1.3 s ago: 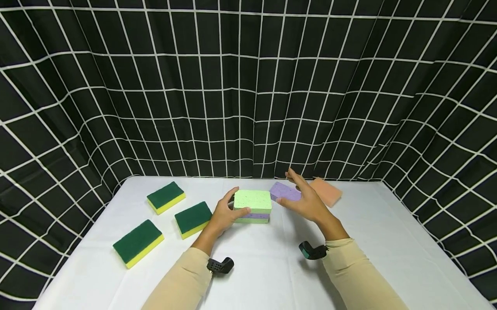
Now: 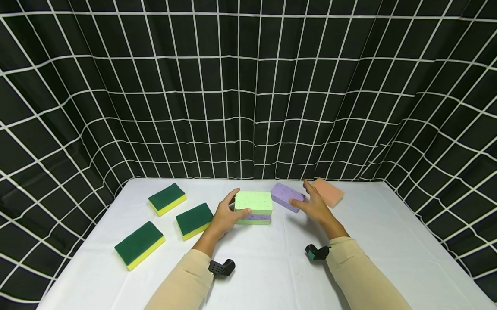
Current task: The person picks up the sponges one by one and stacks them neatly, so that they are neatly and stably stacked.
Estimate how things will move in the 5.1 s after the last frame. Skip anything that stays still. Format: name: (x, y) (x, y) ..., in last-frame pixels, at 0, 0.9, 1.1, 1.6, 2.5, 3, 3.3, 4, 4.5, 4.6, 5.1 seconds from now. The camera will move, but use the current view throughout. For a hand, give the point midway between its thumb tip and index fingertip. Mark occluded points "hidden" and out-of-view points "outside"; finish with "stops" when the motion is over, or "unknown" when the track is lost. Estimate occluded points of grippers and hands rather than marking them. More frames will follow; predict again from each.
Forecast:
purple sponge: (288, 197) (286, 196) (287, 196) (289, 195) (301, 179) (299, 172) (295, 173) (283, 176) (270, 179) (269, 179) (259, 186)
right hand: (303, 189) (301, 199) (302, 199) (307, 198) (320, 184) (320, 176) (317, 176) (305, 179) (293, 180) (291, 181) (280, 186)

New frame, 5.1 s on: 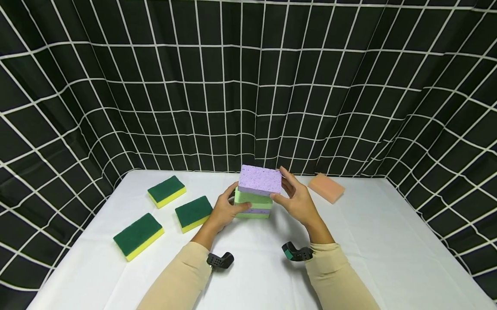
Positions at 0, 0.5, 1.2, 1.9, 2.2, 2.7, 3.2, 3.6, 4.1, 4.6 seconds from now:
purple sponge: (260, 181) (255, 187) stops
left hand: (250, 193) (249, 192) (249, 192) (248, 192) (248, 191) (246, 183) (249, 184) stops
right hand: (281, 181) (275, 186) (273, 188) (274, 188) (274, 188) (274, 188) (274, 188) (279, 184) (301, 173) (334, 159)

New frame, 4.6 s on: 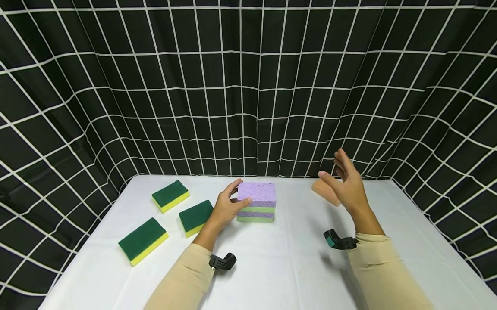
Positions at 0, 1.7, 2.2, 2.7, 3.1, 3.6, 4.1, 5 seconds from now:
orange sponge: (326, 191) (326, 191) (329, 191) (330, 192) (336, 191) (343, 188) (340, 185) (322, 180)
right hand: (336, 161) (352, 184) (346, 193) (348, 196) (355, 192) (364, 191) (362, 187) (345, 181)

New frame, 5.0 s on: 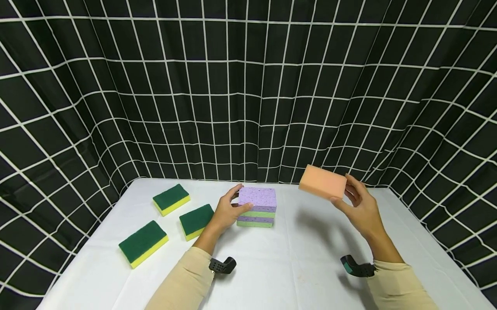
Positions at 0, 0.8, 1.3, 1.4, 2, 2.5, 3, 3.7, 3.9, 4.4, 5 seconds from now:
orange sponge: (323, 183) (299, 177) (280, 177) (277, 178) (267, 180) (260, 187) (259, 190) stops
left hand: (251, 194) (252, 194) (251, 194) (251, 194) (251, 194) (250, 194) (250, 193) (251, 194) (250, 194) (242, 184) (203, 183)
right hand: (344, 186) (321, 181) (301, 180) (298, 180) (287, 181) (280, 186) (278, 188) stops

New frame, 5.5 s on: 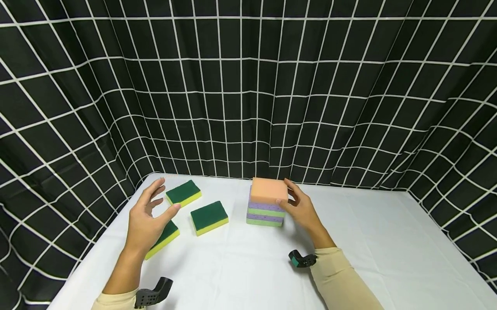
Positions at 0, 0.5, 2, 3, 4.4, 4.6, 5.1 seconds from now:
green and yellow scouring sponge: (159, 238) (159, 238) (154, 237) (175, 204) (222, 186) (231, 182) (242, 178)
left hand: (175, 193) (153, 210) (144, 241) (164, 209) (212, 187) (220, 183) (232, 177)

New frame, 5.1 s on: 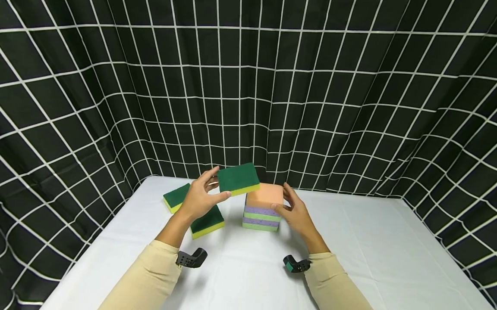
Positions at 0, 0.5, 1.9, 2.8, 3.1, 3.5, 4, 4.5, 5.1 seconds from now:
green and yellow scouring sponge: (238, 180) (253, 181) (266, 188) stops
left hand: (229, 180) (243, 178) (259, 183) (259, 184) (260, 184) (260, 184) (255, 179) (231, 171) (199, 182)

